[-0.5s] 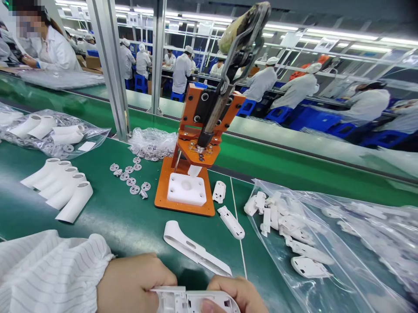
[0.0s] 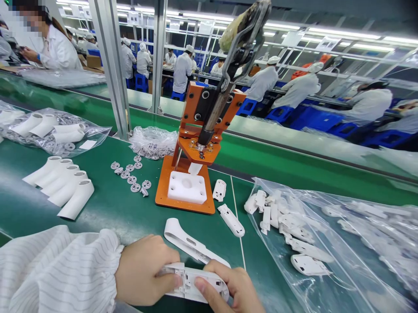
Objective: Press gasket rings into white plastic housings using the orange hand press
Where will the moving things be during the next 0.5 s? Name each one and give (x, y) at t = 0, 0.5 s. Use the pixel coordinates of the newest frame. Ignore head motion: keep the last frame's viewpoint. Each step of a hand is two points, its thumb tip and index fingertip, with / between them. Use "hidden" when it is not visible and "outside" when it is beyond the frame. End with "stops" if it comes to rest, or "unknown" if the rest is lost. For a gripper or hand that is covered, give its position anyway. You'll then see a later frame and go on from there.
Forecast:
white curved plastic housing: (171, 278) (156, 264)
flat white plastic cover: (205, 285) (178, 272)
left hand: (175, 275)/(162, 278) (150, 262)/(149, 264)

